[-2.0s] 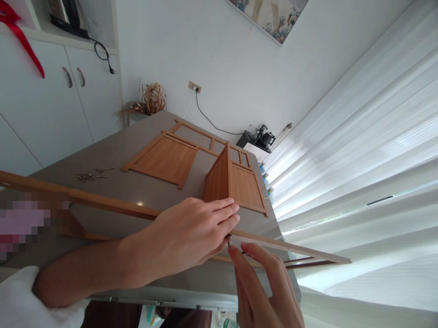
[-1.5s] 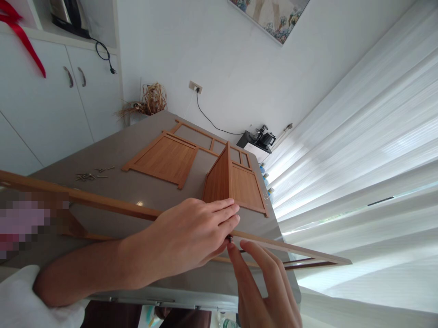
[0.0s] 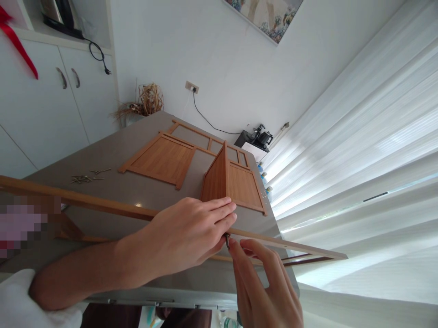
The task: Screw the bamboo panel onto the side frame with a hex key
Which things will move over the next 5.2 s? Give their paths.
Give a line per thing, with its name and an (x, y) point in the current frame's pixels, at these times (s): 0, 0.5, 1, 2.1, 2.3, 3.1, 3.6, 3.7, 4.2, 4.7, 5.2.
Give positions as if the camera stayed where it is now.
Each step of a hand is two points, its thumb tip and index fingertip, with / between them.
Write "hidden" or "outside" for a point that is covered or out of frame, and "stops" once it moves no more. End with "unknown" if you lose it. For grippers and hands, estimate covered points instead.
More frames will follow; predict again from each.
right hand: (245, 258)/(232, 241) (247, 257)/(233, 246) (251, 264)/(227, 245) (241, 264)/(227, 246) (240, 260)/(225, 245) (238, 266)/(220, 248) (239, 261)/(225, 245) (240, 262)/(226, 247) (253, 267)/(229, 251) (240, 265)/(226, 246) (241, 256)/(230, 245)

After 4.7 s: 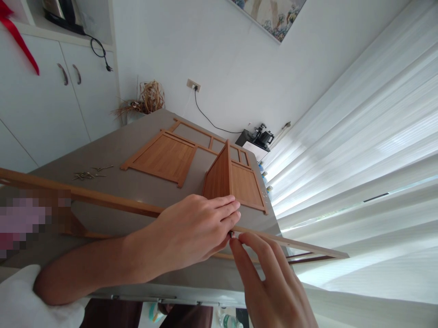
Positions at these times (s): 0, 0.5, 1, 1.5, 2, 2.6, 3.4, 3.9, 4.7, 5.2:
right hand: (246, 263)/(232, 244) (247, 254)/(236, 243) (247, 255)/(238, 248) (244, 254)/(235, 244) (243, 255)/(237, 243) (243, 256)/(237, 244) (249, 262)/(234, 246) (246, 266)/(231, 246) (252, 261)/(236, 243) (243, 266)/(229, 246)

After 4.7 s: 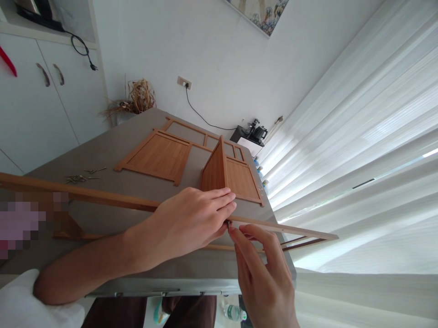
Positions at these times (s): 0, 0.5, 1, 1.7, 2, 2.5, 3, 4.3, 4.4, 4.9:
right hand: (248, 246)/(232, 231) (238, 249)/(226, 234) (244, 247)/(230, 232) (247, 247)/(230, 232) (244, 253)/(226, 232) (243, 244)/(229, 230) (243, 241)/(233, 234) (240, 240)/(233, 231) (239, 240)/(232, 230) (241, 246)/(233, 239)

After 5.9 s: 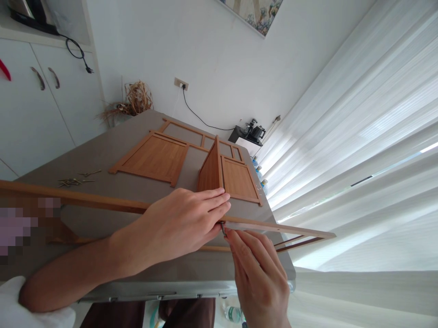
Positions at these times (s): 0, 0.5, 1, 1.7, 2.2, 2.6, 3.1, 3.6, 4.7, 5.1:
right hand: (235, 245)/(228, 234) (235, 247)/(227, 233) (232, 244)/(226, 233) (238, 252)/(229, 231) (230, 243)/(226, 234) (236, 246)/(229, 238) (238, 245)/(230, 237) (249, 248)/(234, 233) (247, 250)/(236, 234) (250, 247)/(237, 231)

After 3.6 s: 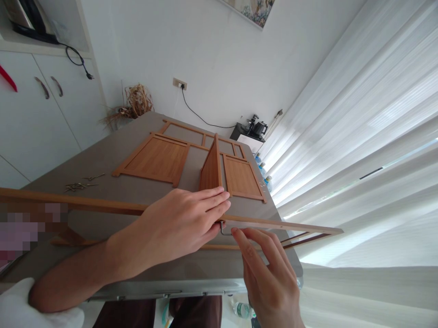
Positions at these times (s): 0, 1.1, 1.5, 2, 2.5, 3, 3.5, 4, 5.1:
right hand: (249, 247)/(234, 232) (248, 250)/(235, 234) (251, 246)/(237, 231) (248, 249)/(235, 231) (248, 249)/(236, 230) (251, 249)/(236, 232) (250, 248)/(236, 232) (246, 244)/(234, 231) (239, 244)/(231, 234)

